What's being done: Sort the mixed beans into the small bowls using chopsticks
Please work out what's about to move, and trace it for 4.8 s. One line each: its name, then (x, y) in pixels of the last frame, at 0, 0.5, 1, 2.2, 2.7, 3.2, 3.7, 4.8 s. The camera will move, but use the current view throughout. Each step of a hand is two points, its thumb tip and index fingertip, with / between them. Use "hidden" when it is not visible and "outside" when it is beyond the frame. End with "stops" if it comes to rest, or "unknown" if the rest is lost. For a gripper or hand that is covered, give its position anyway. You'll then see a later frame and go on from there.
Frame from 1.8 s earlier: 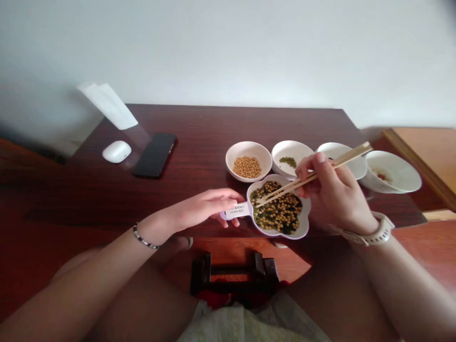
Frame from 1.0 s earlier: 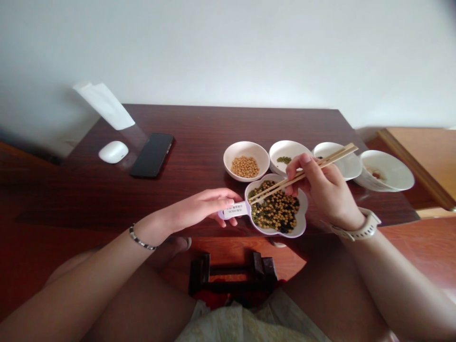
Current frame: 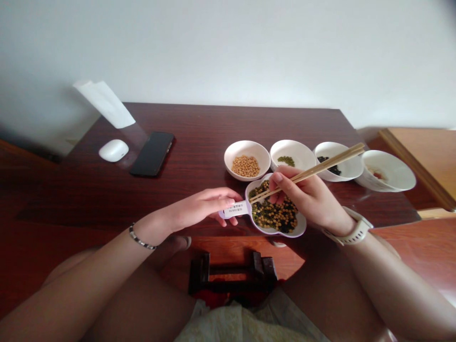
right hand: (273, 176)/(273, 194) (274, 175)/(276, 197) (267, 181)/(270, 201) (269, 179)/(271, 199) (268, 185)/(269, 199) stops

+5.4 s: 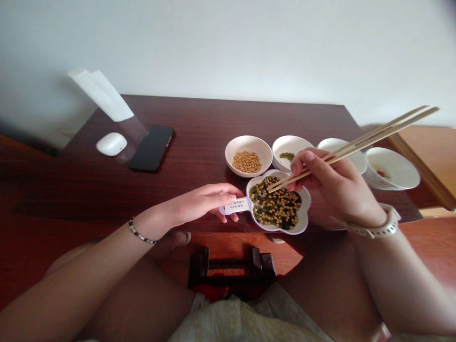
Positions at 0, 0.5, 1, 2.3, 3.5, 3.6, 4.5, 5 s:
pair of wooden chopsticks: (348, 151) (329, 158) (325, 160) (329, 160) (329, 159) (334, 158) (327, 161) (327, 161)
right hand: (301, 153)/(296, 173) (280, 167)/(281, 180) (278, 169)/(281, 182) (281, 167)/(282, 182) (283, 167)/(283, 184) (285, 165)/(284, 182) (279, 170)/(281, 184) (279, 171)/(281, 185)

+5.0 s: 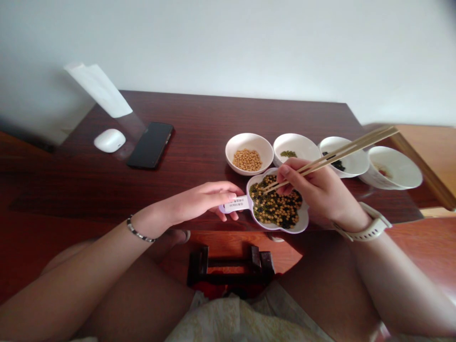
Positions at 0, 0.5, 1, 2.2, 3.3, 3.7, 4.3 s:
pair of wooden chopsticks: (329, 160) (328, 161) (329, 160) (350, 153) (350, 156) (334, 160) (332, 159)
right hand: (279, 170)/(281, 184) (277, 172)/(281, 185) (276, 175)/(281, 187) (292, 161)/(290, 180) (295, 160)/(292, 170) (284, 165)/(282, 177) (282, 165)/(281, 181)

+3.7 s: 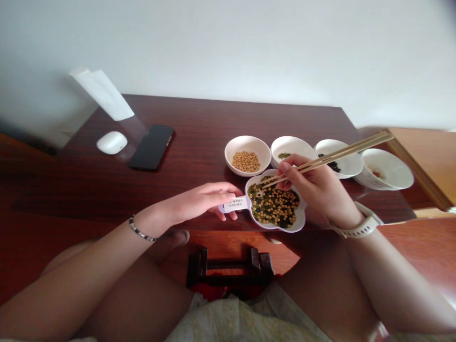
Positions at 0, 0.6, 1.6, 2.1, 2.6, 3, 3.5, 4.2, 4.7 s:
pair of wooden chopsticks: (326, 161) (323, 160) (356, 147) (356, 148) (331, 157) (333, 160) (327, 165) (317, 174) (318, 173)
left hand: (242, 195)/(247, 199) (242, 196)/(246, 200) (234, 199)/(239, 202) (235, 198)/(240, 201) (240, 197)/(246, 200) stops
right hand: (281, 166)/(279, 177) (278, 166)/(278, 180) (335, 133)/(331, 149) (326, 136)/(319, 155) (283, 165)/(284, 175) (283, 172)/(284, 183) (278, 175)/(282, 186) (270, 182)/(272, 189) (270, 183)/(272, 189)

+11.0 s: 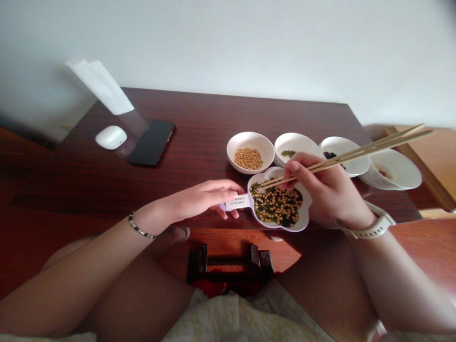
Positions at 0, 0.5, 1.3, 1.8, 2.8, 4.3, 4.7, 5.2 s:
pair of wooden chopsticks: (343, 158) (371, 143) (332, 159) (330, 161) stops
right hand: (288, 167)/(286, 180) (353, 128)/(339, 145) (283, 167)/(285, 180) (280, 169)/(282, 182) stops

